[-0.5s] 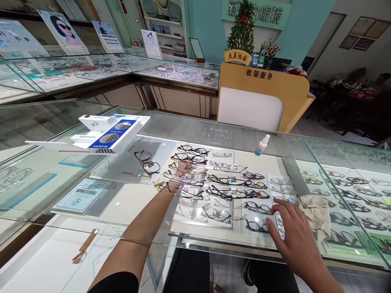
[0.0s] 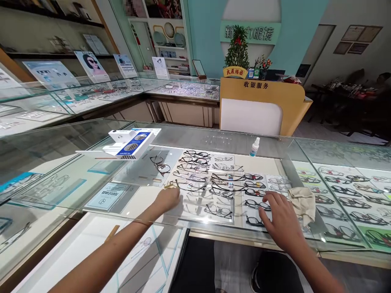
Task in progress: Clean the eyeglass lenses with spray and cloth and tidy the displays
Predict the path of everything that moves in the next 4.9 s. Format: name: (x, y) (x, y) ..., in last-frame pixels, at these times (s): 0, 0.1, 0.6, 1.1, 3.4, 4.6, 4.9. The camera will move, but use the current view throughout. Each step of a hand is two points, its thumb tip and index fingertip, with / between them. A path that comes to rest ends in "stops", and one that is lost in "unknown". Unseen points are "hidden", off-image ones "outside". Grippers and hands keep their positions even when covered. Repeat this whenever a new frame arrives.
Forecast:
bunch of dark thin-framed eyeglasses: (226, 184) (226, 184) (226, 184) (226, 184) (226, 184) (234, 181) (235, 179)
left hand: (177, 202)/(176, 202) (166, 219)/(167, 218) (227, 185)/(227, 188) (232, 166)/(229, 172) (191, 196)/(190, 194) (230, 183)/(230, 182) (230, 179)/(230, 181)

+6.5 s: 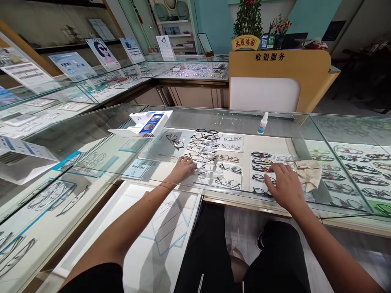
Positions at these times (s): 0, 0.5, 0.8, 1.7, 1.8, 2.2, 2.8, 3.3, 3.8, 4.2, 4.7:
bunch of dark thin-framed eyeglasses: (198, 169) (202, 168) (203, 168) (202, 171) (202, 171) (203, 173) (204, 173) (201, 177) (202, 176) (201, 172) (201, 172)

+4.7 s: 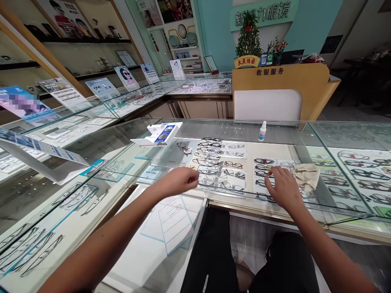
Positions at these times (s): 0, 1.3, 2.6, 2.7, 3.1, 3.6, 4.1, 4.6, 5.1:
bunch of thin metal-framed eyeglasses: (207, 160) (184, 192) (181, 180) stops
left hand: (195, 183)/(193, 187) (179, 193)/(176, 196) (178, 181)/(177, 185) (178, 182)/(177, 184) (179, 182)/(181, 180) (177, 181)/(179, 178) (176, 181)/(174, 183) (172, 181)/(175, 182) (178, 180)/(182, 176)

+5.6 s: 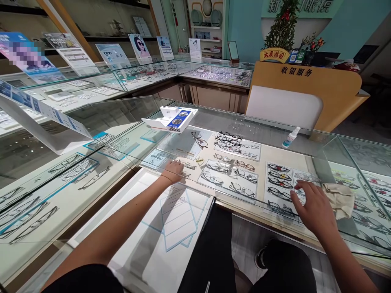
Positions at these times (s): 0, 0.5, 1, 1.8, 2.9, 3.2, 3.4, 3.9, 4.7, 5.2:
round black-rimmed eyeglasses: (199, 139) (199, 139) (198, 140) (188, 152) (189, 150) (190, 148) stops
left hand: (184, 175)/(183, 174) (193, 196)/(180, 202) (198, 139)/(199, 139) (187, 144)/(189, 147) (188, 145)/(187, 147) (190, 143)/(189, 144) (192, 144)/(190, 146) unknown

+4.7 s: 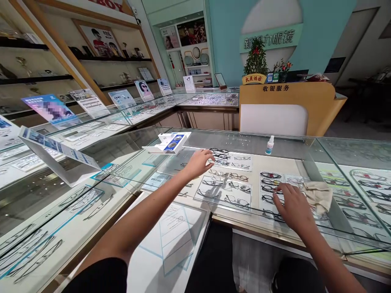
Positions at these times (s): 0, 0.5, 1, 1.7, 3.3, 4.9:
bunch of black-framed eyeglasses: (219, 159) (218, 158) (211, 165) hidden (193, 160) hidden
left hand: (214, 164)/(214, 163) (214, 161)/(214, 163) (208, 173)/(205, 173) unknown

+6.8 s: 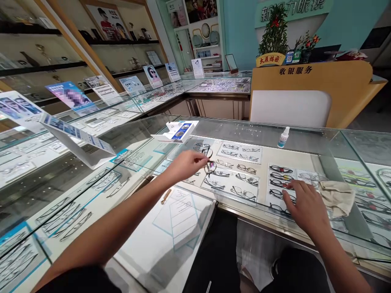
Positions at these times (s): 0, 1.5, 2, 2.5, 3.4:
thick black-framed eyeglasses: (209, 160) (183, 154) (183, 153) stops
glass cabinet door: (159, 247) (159, 247) (159, 247) (159, 247) (134, 266)
left hand: (207, 160)/(207, 165) (183, 149)/(181, 150) unknown

